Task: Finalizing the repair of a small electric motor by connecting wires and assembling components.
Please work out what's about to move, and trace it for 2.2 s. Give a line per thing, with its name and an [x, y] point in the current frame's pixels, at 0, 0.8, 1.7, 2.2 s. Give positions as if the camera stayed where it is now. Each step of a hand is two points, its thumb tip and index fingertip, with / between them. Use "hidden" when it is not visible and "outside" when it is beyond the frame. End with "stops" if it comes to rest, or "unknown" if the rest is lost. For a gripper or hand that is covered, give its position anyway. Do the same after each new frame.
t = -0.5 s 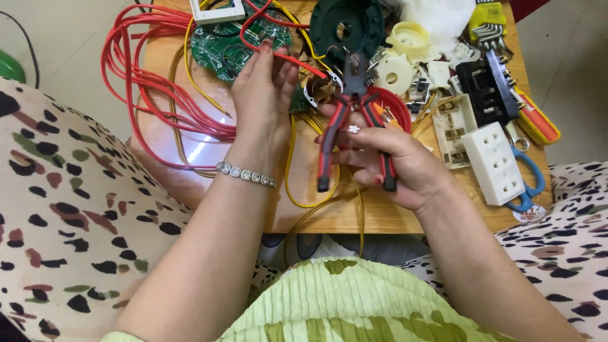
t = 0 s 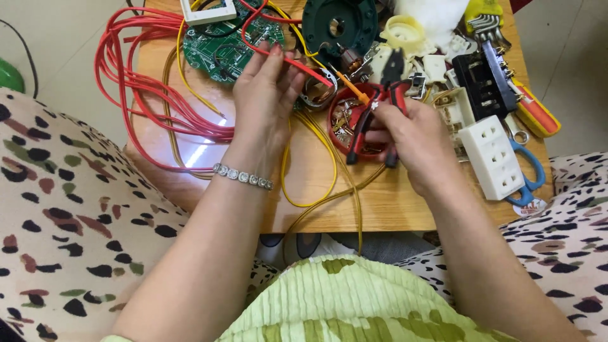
red and black pliers: [385, 100] [367, 108] stops
red wire lead: [280, 57] [286, 65] stops
blue-handled scissors: [525, 173] hidden [500, 163] [482, 167]
left hand: [275, 53]/[270, 41] [297, 66]/[291, 54] [301, 72]/[295, 60] [301, 73]/[295, 61]
right hand: [380, 108]/[372, 118] [447, 126]/[491, 88] [517, 155]/[510, 147] [470, 167]/[492, 156]

